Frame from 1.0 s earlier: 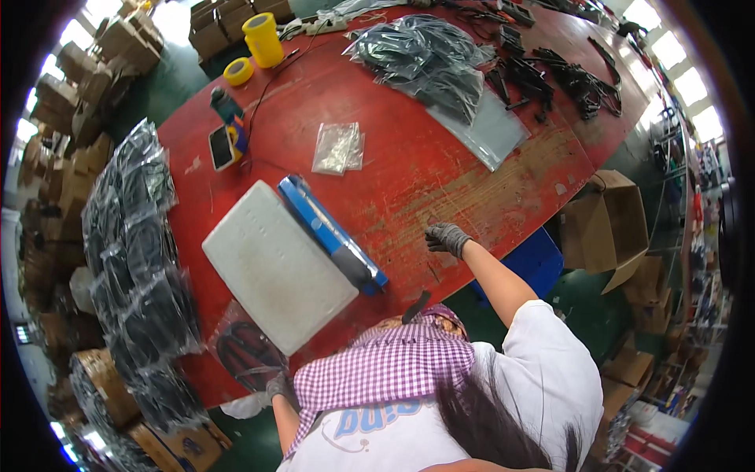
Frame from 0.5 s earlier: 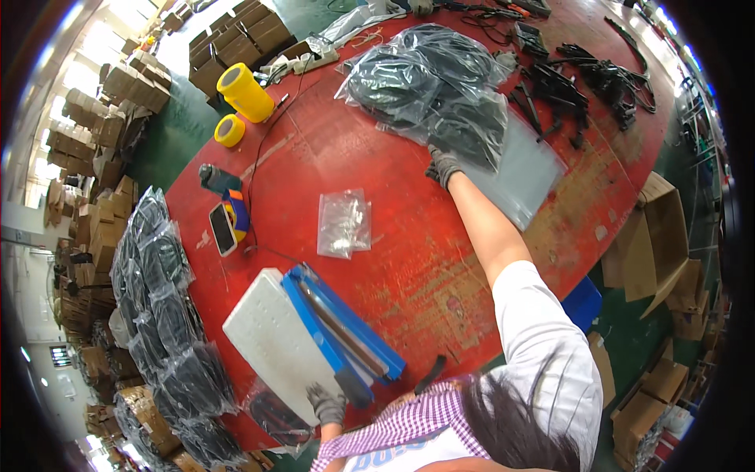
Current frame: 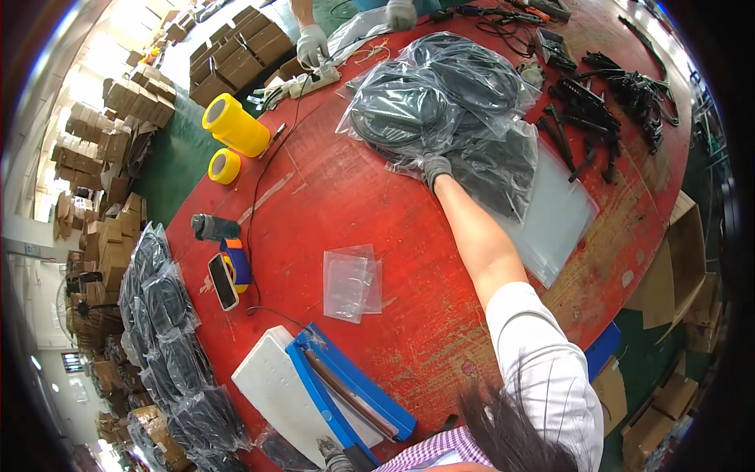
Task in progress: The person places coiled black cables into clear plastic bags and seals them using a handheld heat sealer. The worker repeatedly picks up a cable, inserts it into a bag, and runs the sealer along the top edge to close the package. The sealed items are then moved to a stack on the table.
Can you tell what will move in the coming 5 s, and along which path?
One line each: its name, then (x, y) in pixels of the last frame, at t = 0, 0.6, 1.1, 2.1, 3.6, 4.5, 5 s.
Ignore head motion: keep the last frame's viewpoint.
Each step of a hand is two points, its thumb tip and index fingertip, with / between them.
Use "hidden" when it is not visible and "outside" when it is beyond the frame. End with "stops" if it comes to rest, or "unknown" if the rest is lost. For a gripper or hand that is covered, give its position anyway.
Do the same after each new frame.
pair of clear bags with black coiled cables: (401, 109) (476, 224) (464, 333) (470, 335) (470, 335) (470, 335) hidden
clear bag with black coiled cable: (472, 74) (472, 74) (472, 74) (473, 71) (422, 341) stops
clear bag with black coiled cable: hidden (405, 137) (405, 137) (405, 137) (405, 137) (376, 175) outside
left hand: (338, 438)/(326, 427) (334, 441)/(322, 431) (327, 423)/(316, 414) (327, 411)/(317, 401) (334, 439)/(325, 429) (353, 431)/(324, 423) outside
right hand: (413, 150)/(423, 155) (460, 301)/(455, 298) (491, 347)/(479, 344) (450, 120)/(451, 116) (416, 211)/(417, 222) (314, 189)/(316, 172) outside

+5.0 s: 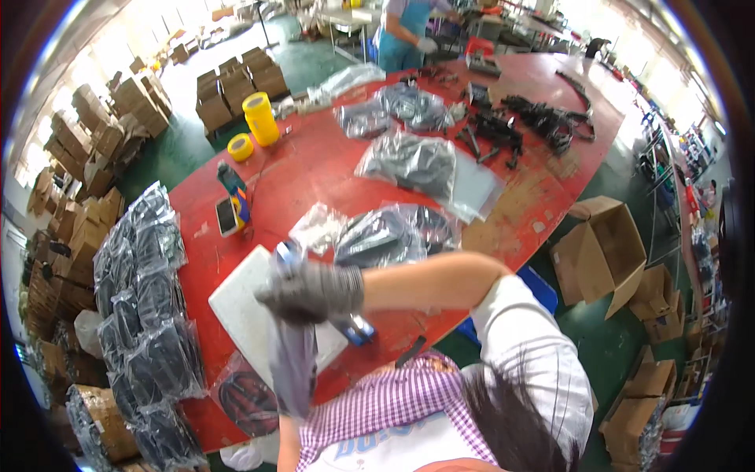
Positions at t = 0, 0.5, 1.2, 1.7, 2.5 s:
clear bag with black coiled cable: (293, 348) (322, 368) (314, 325) (311, 329) (296, 323)
blue heat sealer: (330, 301) (330, 301) (330, 301) (330, 301) (316, 286)
left hand: (278, 366)/(299, 355) (278, 385)/(290, 381) (278, 335)/(282, 334) (278, 338)/(282, 337) (262, 330)/(265, 329)
right hand: (264, 297)/(288, 313) (365, 362)/(377, 367) (361, 285)/(368, 282) (330, 267)/(327, 262) (351, 326)/(338, 308)

